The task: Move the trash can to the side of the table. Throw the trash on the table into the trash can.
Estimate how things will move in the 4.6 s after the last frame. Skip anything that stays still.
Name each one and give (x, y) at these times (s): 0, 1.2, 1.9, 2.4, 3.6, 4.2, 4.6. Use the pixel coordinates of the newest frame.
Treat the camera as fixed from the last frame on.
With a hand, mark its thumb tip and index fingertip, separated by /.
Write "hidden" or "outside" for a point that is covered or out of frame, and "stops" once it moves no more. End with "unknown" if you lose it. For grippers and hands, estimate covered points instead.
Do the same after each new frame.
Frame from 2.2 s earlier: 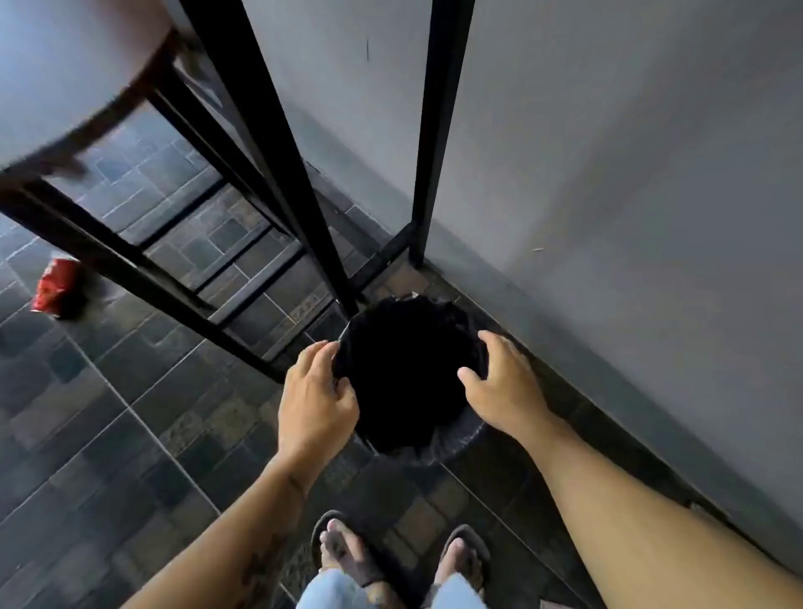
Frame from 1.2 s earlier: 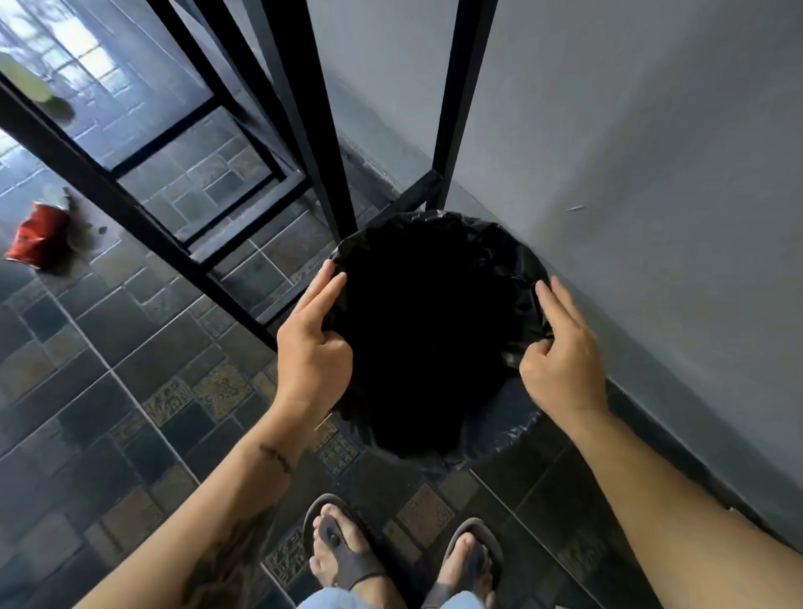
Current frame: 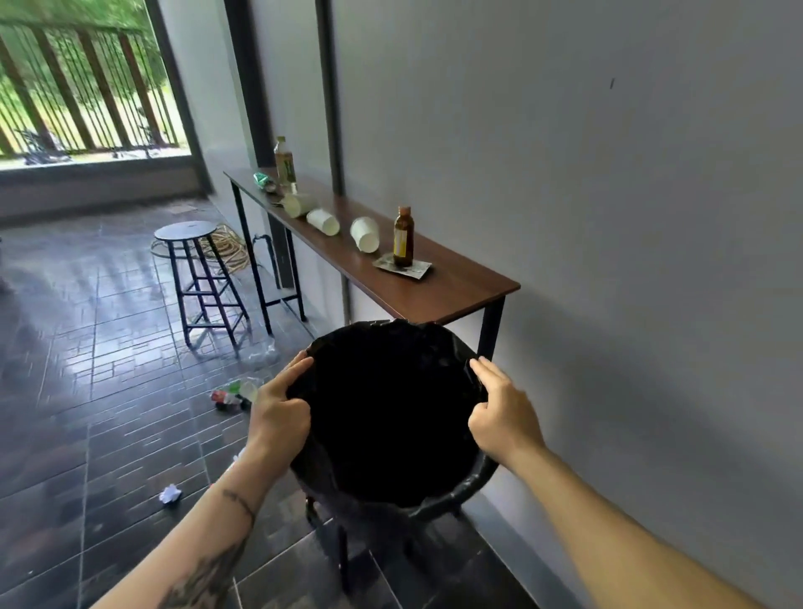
black lined trash can: (391, 424) (252, 308) (282, 303) (290, 305) (259, 300) (269, 292) (260, 293)
small brown glass bottle: (403, 237) (403, 237) (407, 234) (407, 235) hidden (251, 314) (245, 315)
flat printed wrapper: (403, 266) (403, 266) (403, 266) (392, 265) (264, 314) (269, 308) (262, 310)
white paper cup: (365, 234) (365, 234) (365, 234) (365, 234) (365, 234) (363, 230) (286, 234)
left hand: (295, 421)/(313, 360) (187, 298)/(195, 268) (226, 289)/(239, 262) (240, 288)/(257, 263) (211, 284)/(229, 262) (214, 278)/(227, 257) (207, 283)/(216, 259)
right hand: (489, 409)/(474, 356) (345, 265)/(368, 242) (389, 244)/(411, 249) (391, 248)/(405, 251) (278, 261)/(284, 259) (355, 241)/(364, 221) (287, 245)/(286, 225)

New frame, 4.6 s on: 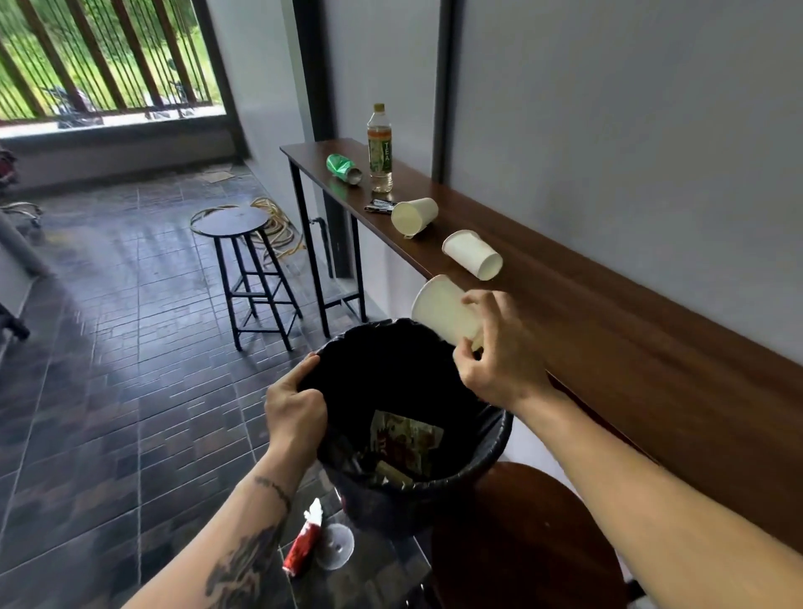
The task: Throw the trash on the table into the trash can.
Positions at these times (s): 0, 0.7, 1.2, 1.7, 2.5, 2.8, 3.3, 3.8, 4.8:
black lined trash can: (408, 421) (287, 373) (321, 345) (340, 320) (325, 315) (330, 309) (317, 307) (276, 310) (310, 273)
small brown glass bottle: (391, 475) (249, 404) (293, 370) (316, 341) (299, 333) (307, 326) (297, 326) hidden hidden
flat printed wrapper: (405, 443) (278, 384) (315, 353) (329, 328) hidden hidden hidden hidden hidden
white paper cup: (449, 311) (290, 393) (325, 362) (342, 337) (324, 331) (331, 324) (320, 323) hidden hidden
white paper cup: (472, 254) (472, 254) (467, 252) (389, 248) (299, 326) (306, 320) (295, 319) (258, 321) (289, 286)
white paper cup: (414, 216) (414, 216) (414, 216) (414, 216) (409, 218) (413, 223) (344, 248) (291, 338) (319, 299)
left hand: (319, 408)/(328, 354) (219, 346)/(239, 309) (259, 322)/(276, 288) (280, 302)/(291, 272) (264, 297)/(274, 267) (268, 293)/(279, 266) (257, 294)/(265, 265) (214, 294)/(224, 264) (256, 263)/(257, 243)
right hand: (465, 345)/(464, 305) (318, 329)/(326, 293) (449, 265)/(464, 234) (378, 257)/(385, 225) (386, 217)/(399, 195) (402, 216)/(403, 200) (344, 237)/(334, 224) (286, 280)/(282, 260) (370, 211)/(372, 195)

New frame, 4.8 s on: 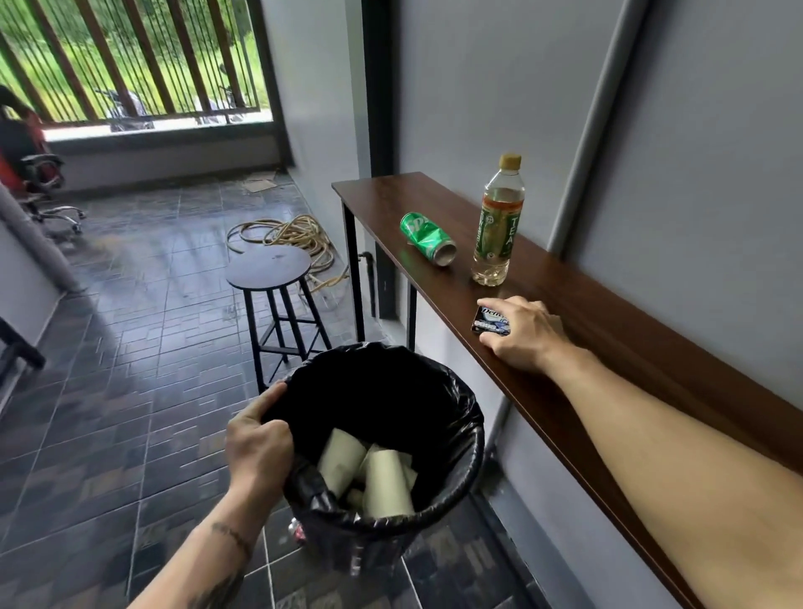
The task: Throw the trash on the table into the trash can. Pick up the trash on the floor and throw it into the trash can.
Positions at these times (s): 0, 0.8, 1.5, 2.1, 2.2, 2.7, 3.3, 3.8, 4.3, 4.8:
black lined trash can: (376, 450) (376, 447) (390, 416) (384, 405) (377, 403) (373, 418) (372, 399) (332, 401) (213, 469) (86, 532)
white paper cup: (339, 461) (335, 438) (359, 401) (344, 391) (338, 390) (324, 406) (328, 389) hidden hidden hidden
white paper cup: (386, 485) (380, 479) (405, 429) (394, 416) (387, 414) hidden hidden hidden hidden hidden
dark gum pack: (493, 321) (347, 458) (370, 420) (356, 411) (350, 411) (343, 433) (351, 414) (306, 428) hidden hidden
tea bottle with yellow cap: (497, 221) (497, 221) (497, 223) (371, 297) (357, 341) (361, 403) (360, 381) (273, 418) (170, 462) (43, 536)
green Sprite can: (428, 239) (428, 239) (428, 239) (428, 239) (428, 239) (428, 239) (418, 232) (299, 361) (156, 509) (6, 590)
left hand: (286, 438)/(292, 384) (286, 423)/(292, 376) (314, 392)/(313, 347) (305, 387)/(297, 347) (297, 389)/(291, 347) (290, 394)/(290, 349) (292, 381)/(287, 340) (239, 394)/(232, 350) (50, 478)/(67, 422) outside
right hand: (481, 335)/(480, 300) (358, 409)/(361, 366) (480, 251)/(519, 227) (366, 315)/(375, 281) (369, 364)/(369, 331) (370, 312)/(371, 277) (427, 253)/(428, 230) (318, 379)/(307, 353) (230, 442)/(243, 400) (133, 526)/(168, 477)

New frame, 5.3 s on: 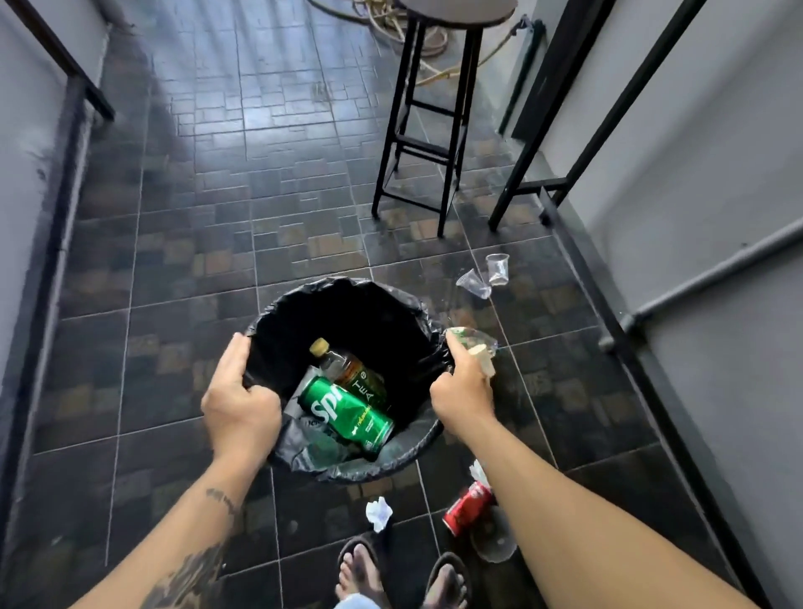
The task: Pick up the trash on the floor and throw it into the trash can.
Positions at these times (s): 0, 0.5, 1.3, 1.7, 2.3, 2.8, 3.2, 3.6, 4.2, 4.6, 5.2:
black lined trash can: (348, 379) (348, 368) (328, 353) stops
green Sprite can: (345, 411) (346, 393) (342, 379) stops
crumpled white paper ball: (378, 512) (378, 512) (378, 512) (378, 512) (378, 512) (381, 510) (400, 462) (411, 449) hidden hidden (331, 372)
red soda can: (467, 507) (467, 507) (467, 507) (467, 507) (467, 507) (455, 508) (437, 497) (437, 494) (439, 469) (450, 411) (364, 347)
crumpled white tissue: (478, 472) (478, 472) (478, 472) (478, 472) (478, 472) (476, 460) (429, 453) (430, 451) (424, 451) (430, 401) (345, 352)
left hand: (246, 388)/(241, 339) (301, 385)/(287, 360) (331, 371)/(331, 345) (402, 419)/(421, 409) (380, 522)/(403, 500) (377, 512)/(401, 499) (394, 469)/(408, 451) (400, 453)/(419, 431) (418, 451)/(421, 442) (417, 411)/(419, 398) (339, 352)/(323, 338)
right hand: (448, 383)/(449, 332) (401, 377)/(404, 344) (402, 382)/(403, 352) (447, 432)/(457, 405) (457, 492)/(482, 469) (452, 487)/(474, 460) (424, 482)/(429, 453) (423, 478)/(443, 445) (431, 471)/(438, 440) (435, 402)/(439, 382) (356, 361)/(363, 329)

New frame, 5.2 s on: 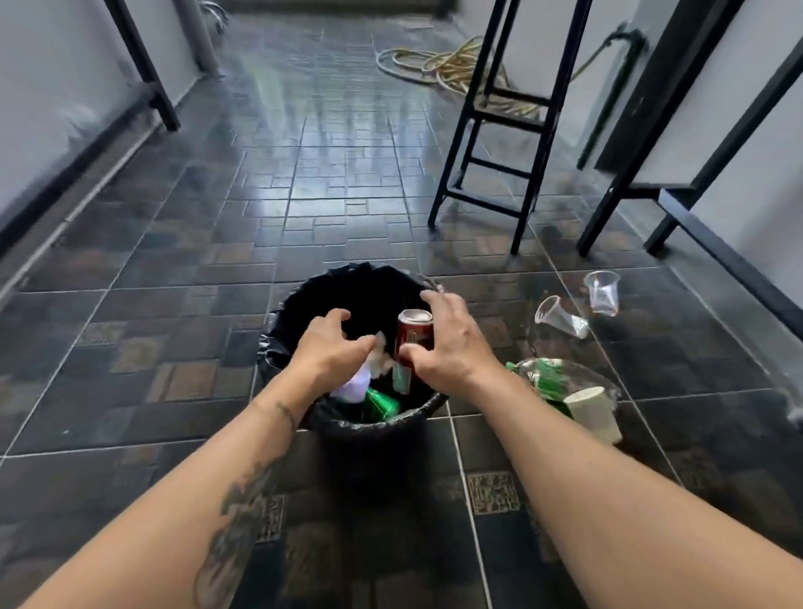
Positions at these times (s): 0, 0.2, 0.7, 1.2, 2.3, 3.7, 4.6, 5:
small bottle with red label: (524, 396) (524, 396) (524, 396) (524, 396) (503, 410) (376, 271) (345, 333) (332, 360)
clear bottle with green label: (558, 379) (558, 379) (558, 379) (558, 379) (546, 374) (427, 243) (391, 317) (383, 323)
white paper cup: (593, 413) (593, 413) (593, 413) (593, 413) (575, 368) (443, 273) (390, 364) (390, 349)
left hand: (372, 335)/(349, 315) (372, 344)/(372, 333) (548, 350)/(564, 353) (603, 327)/(625, 327) (493, 426)/(498, 397) (378, 302)/(371, 277) (371, 300)/(377, 285) (515, 261)/(527, 249)
right hand: (403, 347)/(421, 296) (448, 372)/(462, 320) (683, 406)/(687, 356) (657, 430)/(664, 387) (583, 383)/(588, 360) (443, 280)/(448, 254) (434, 333)/(418, 297) (588, 320)/(585, 295)

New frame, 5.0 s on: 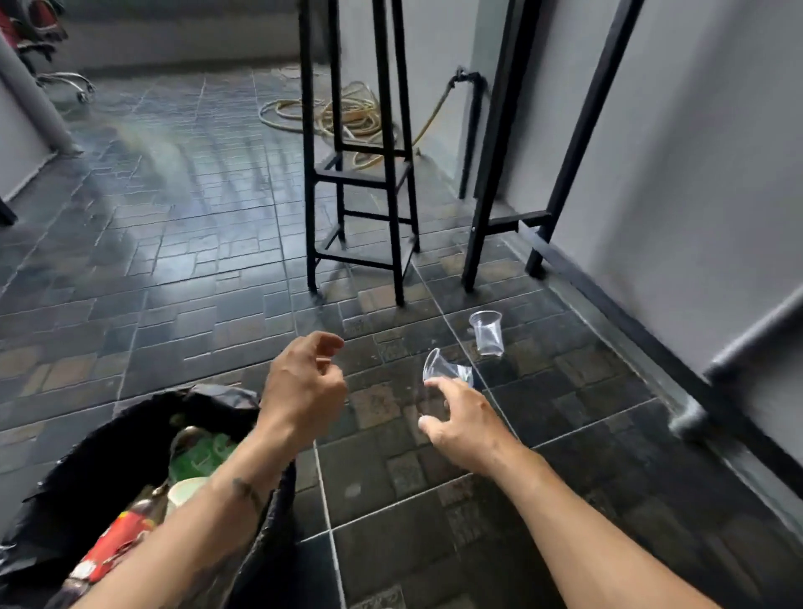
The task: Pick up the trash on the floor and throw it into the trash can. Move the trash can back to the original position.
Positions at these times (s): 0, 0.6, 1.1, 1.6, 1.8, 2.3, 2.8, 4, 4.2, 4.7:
black lined trash can: (138, 502) (138, 502) (138, 502) (138, 502) (138, 502) (138, 502) (138, 502) (245, 505) (251, 495) (246, 250)
green Sprite can: hidden hidden hidden hidden hidden hidden hidden (190, 565) (173, 549) outside
crumpled white paper ball: (160, 582) (160, 582) (160, 582) (160, 582) (160, 582) (160, 582) (160, 582) (137, 589) (100, 570) hidden
small bottle with red label: (119, 540) (119, 540) (119, 540) (119, 540) (119, 540) (119, 540) (119, 540) (106, 531) (68, 497) outside
clear bottle with green label: (201, 455) (201, 455) (201, 455) (201, 455) (201, 455) (201, 455) (201, 455) (215, 431) (209, 387) outside
white paper cup: (187, 495) (187, 495) (187, 495) (187, 495) (187, 495) (187, 495) (187, 495) (188, 499) (169, 460) hidden
clear plastic cup: (447, 369) (447, 369) (455, 361) (412, 351) (347, 338) (83, 431) (42, 493) (63, 485) (19, 435) outside
clear plastic cup: (487, 333) (487, 333) (484, 323) (455, 329) (388, 319) (170, 392) (99, 428) (127, 426) (99, 371) outside
left hand: (326, 368)/(343, 347) (437, 366)/(439, 342) (443, 377)/(447, 344) (416, 366)/(402, 355) (358, 354)/(339, 346) (105, 452)/(66, 449) (17, 549)/(15, 518) outside outside unknown
right hand: (420, 418)/(423, 380) (488, 334)/(506, 309) (474, 337)/(502, 312) (444, 346)/(465, 318) (370, 339)/(394, 307) (141, 426)/(178, 372) (162, 422)/(174, 380) (273, 406)/(240, 364) (277, 355)/(239, 310) outside

